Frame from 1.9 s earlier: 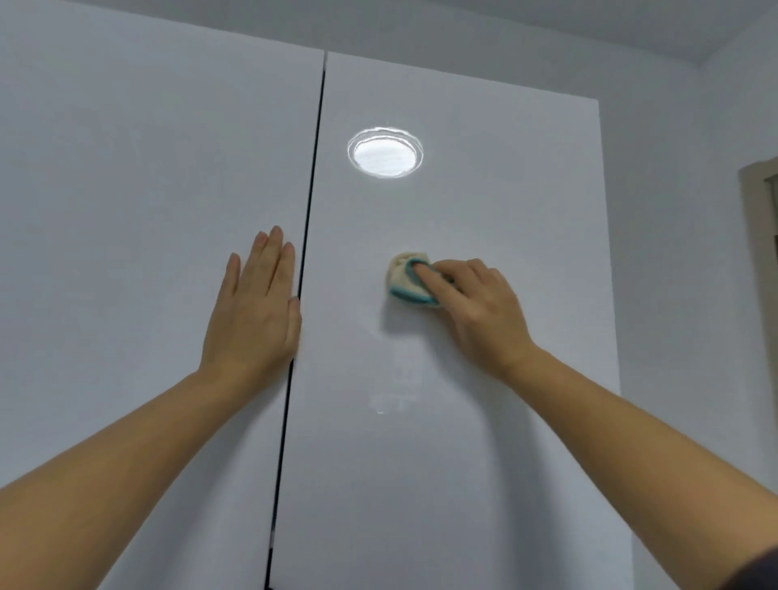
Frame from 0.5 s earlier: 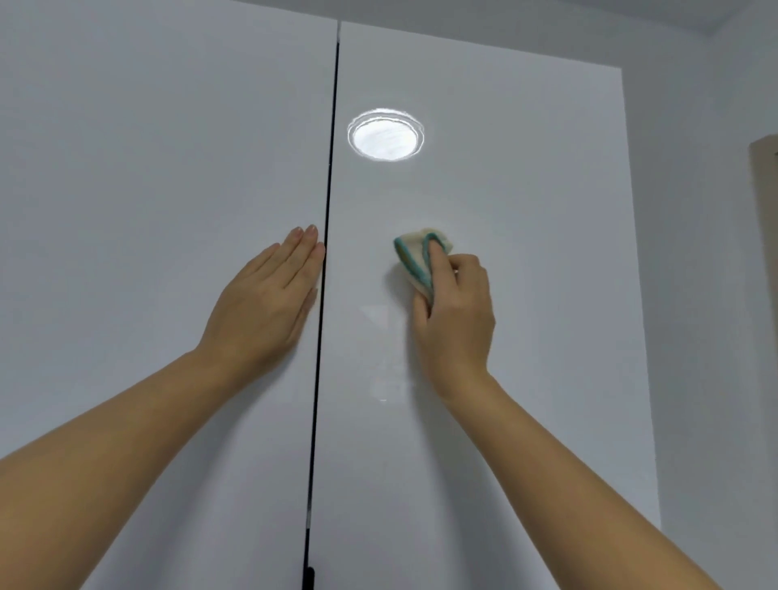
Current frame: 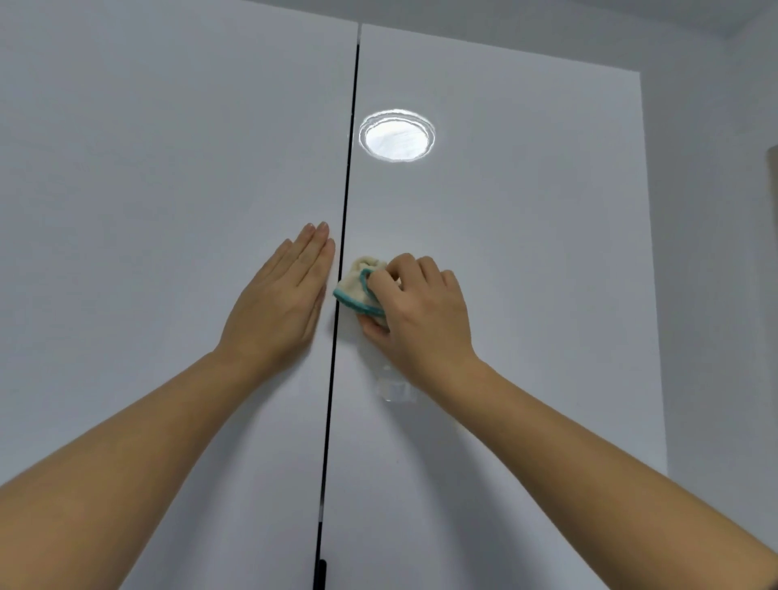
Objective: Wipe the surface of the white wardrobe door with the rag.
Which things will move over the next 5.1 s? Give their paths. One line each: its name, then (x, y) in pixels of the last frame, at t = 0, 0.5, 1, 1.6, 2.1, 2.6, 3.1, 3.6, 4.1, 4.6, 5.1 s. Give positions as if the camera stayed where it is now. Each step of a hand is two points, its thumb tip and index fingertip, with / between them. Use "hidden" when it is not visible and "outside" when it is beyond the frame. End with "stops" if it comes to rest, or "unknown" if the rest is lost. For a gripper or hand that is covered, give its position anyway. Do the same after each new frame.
cream rag with teal trim: (361, 288) (335, 366) (392, 347) (608, 296) (596, 334) (347, 361) (386, 430) (613, 384) (610, 409) (413, 418) (350, 496)
left hand: (312, 278)/(322, 234) (303, 273)/(296, 227) (322, 313)/(319, 265) (323, 316)/(318, 268) (319, 317)/(319, 269) (298, 320)/(326, 277) (296, 390)/(296, 338) (311, 416)/(305, 358) (309, 410)/(305, 356) (301, 407)/(309, 360) (305, 427)/(305, 377)
right hand: (371, 307)/(381, 283) (360, 350)/(337, 346) (419, 341)/(398, 328) (612, 314)/(625, 285) (588, 351)/(609, 320) (377, 376)/(359, 343) (421, 409)/(392, 404) (624, 407)/(631, 372) (600, 433)/(623, 397) (433, 457)/(425, 400) (393, 498)/(358, 474)

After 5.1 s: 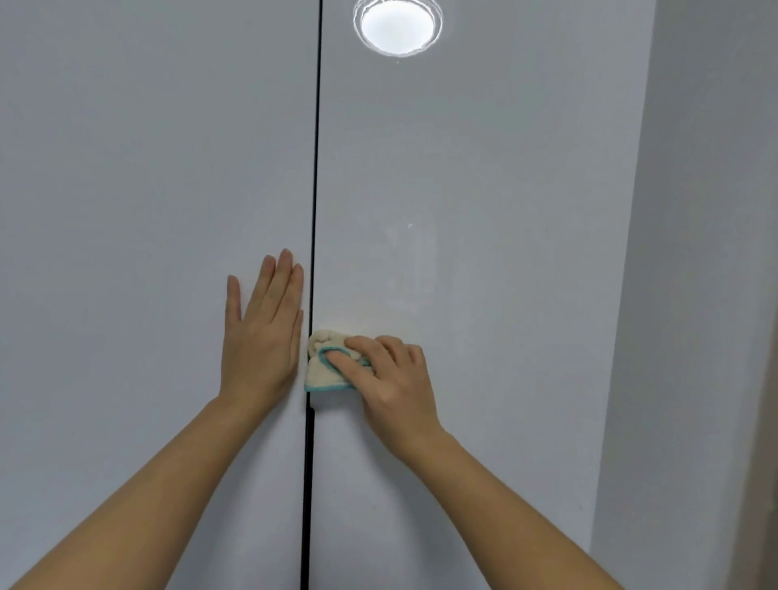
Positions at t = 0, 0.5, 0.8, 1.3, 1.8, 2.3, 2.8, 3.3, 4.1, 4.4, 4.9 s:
cream rag with teal trim: (332, 361) (455, 328) (542, 316) (607, 341) (404, 355) (335, 395) (368, 381) (347, 331) (356, 8) outside outside
left hand: (291, 307)/(288, 264) (288, 331)/(288, 281) (290, 329)/(290, 280) (296, 325)/(291, 280) (289, 328)/(293, 283) (280, 335)/(292, 286) (300, 354)/(296, 308) (275, 239)/(265, 190) (304, 75)/(295, 17) (304, 12)/outside (301, 19)/outside
right hand: (370, 365)/(337, 343) (488, 347)/(471, 309) (559, 353)/(562, 305) (598, 369)/(628, 338) (419, 389)/(417, 342) (366, 382)/(338, 377) (394, 356)/(367, 360) (372, 324)/(345, 306) (395, 28)/outside outside outside

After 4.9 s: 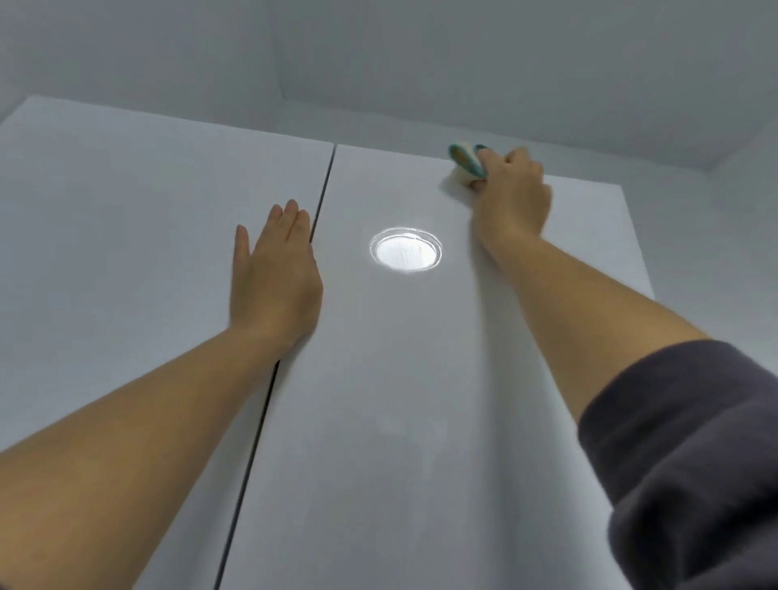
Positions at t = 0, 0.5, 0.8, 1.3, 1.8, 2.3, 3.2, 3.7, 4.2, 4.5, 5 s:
cream rag with teal trim: (467, 164) (620, 196) (533, 187) (322, 209) (461, 250) (612, 268) (286, 336) (538, 342) (585, 398) (331, 437) (455, 533)
left hand: (290, 249)/(295, 207) (296, 245)/(296, 207) (294, 243)/(300, 208) (279, 251)/(275, 211) (295, 300)/(280, 251) (279, 347)/(268, 295) (237, 363)/(235, 304) (256, 465)/(249, 386) (234, 508)/(240, 425) (213, 515)/(228, 433) outside/(204, 508)
right hand: (488, 178)/(482, 149) (631, 230)/(646, 192) (549, 211)/(555, 174) (357, 239)/(344, 193) (486, 287)/(478, 242) (620, 290)/(648, 238) (331, 366)/(315, 318) (565, 383)/(556, 323) (592, 437)/(604, 374) (364, 487)/(352, 415) (502, 546)/(464, 491)

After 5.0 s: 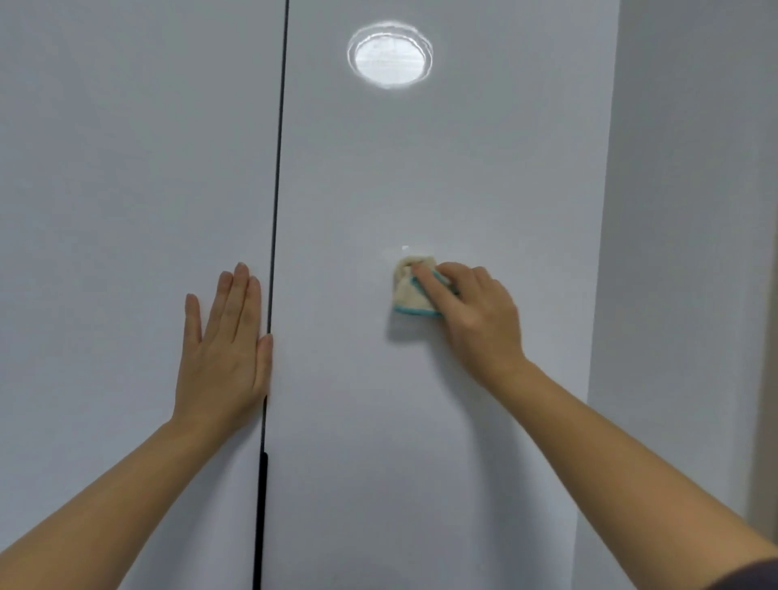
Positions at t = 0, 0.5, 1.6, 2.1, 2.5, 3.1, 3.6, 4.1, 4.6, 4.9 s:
cream rag with teal trim: (417, 287) (585, 294) (350, 403) (563, 380) (378, 398) (281, 481) (284, 574) (306, 461) (429, 439) (516, 421)
left hand: (262, 332)/(247, 279) (264, 360)/(250, 308) (253, 405)/(241, 353) (261, 437)/(246, 385) (248, 433)/(248, 384) (233, 469)/(225, 415) (245, 583)/(238, 519) (256, 581)/(240, 525) (255, 586)/(246, 527) (253, 589)/(247, 526)
right hand: (447, 293)/(424, 262) (590, 329)/(608, 274) (383, 388)/(353, 371) (578, 415)/(584, 360) (405, 417)/(393, 376) (324, 466)/(280, 461) (315, 567)/(280, 563) (335, 465)/(303, 447) (449, 454)/(432, 427) (529, 448)/(534, 413)

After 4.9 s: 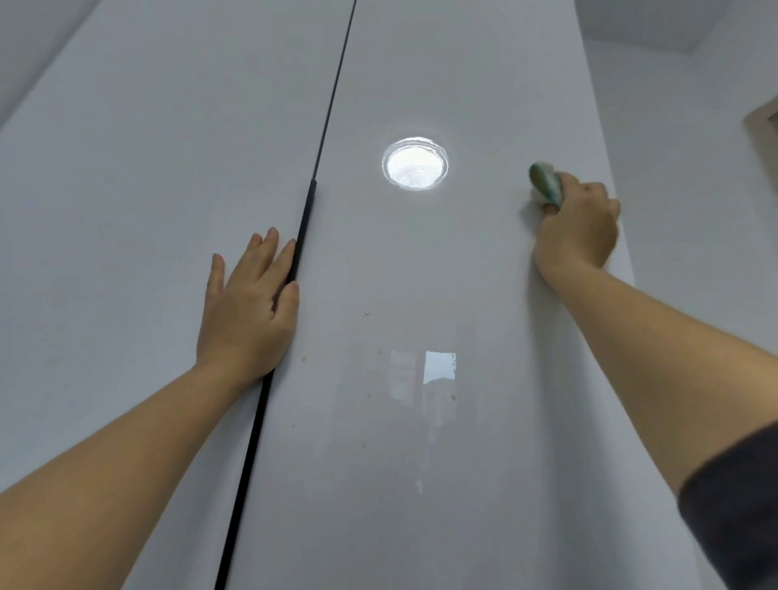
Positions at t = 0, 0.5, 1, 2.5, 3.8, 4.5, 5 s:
cream rag with teal trim: (546, 185) (432, 210) (579, 248) (422, 462) (341, 298) (290, 359) (258, 582)
left hand: (286, 281)/(289, 234) (288, 279)/(288, 238) (286, 278)/(284, 239) (287, 284)/(281, 242) (268, 323)/(281, 275) (246, 344)/(266, 291) (226, 463)/(232, 395)
right hand: (564, 209)/(562, 176) (458, 222)/(437, 188) (599, 265)/(588, 228) (431, 462)/(419, 439) (365, 304)/(337, 283) (316, 358)/(293, 340) (293, 551)/(256, 559)

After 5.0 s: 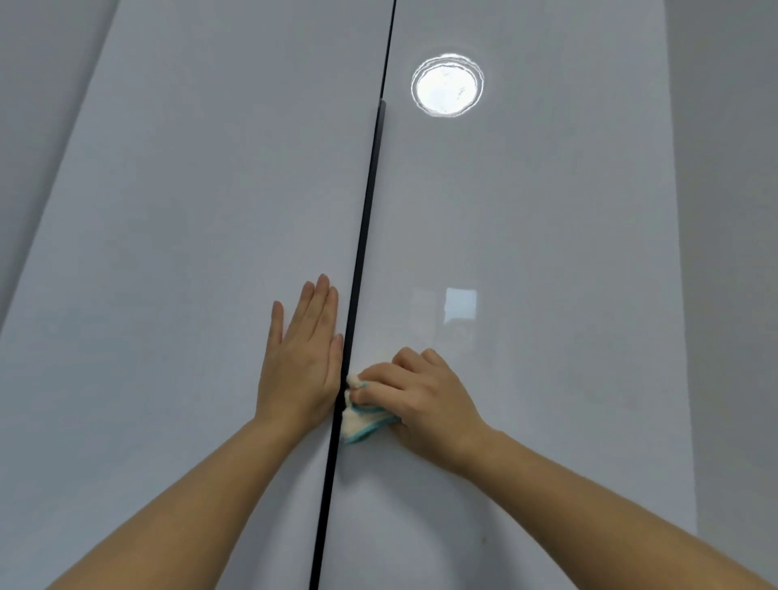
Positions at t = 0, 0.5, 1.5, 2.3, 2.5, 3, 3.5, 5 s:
cream rag with teal trim: (363, 410) (428, 248) (470, 298) (525, 414) (574, 305) (594, 466) (620, 287) (467, 575)
left hand: (333, 333)/(329, 287) (344, 338)/(329, 288) (351, 334)/(339, 290) (382, 361)/(374, 313) (383, 361)/(374, 313) (384, 361)/(375, 312) (383, 361)/(375, 313) (342, 364)/(345, 309)
right hand: (385, 394)/(361, 396) (450, 261)/(438, 241) (483, 306)/(471, 284) (545, 414)/(522, 393) (591, 323)/(574, 292) (623, 486)/(586, 446) (661, 317)/(618, 271) (483, 568)/(455, 546)

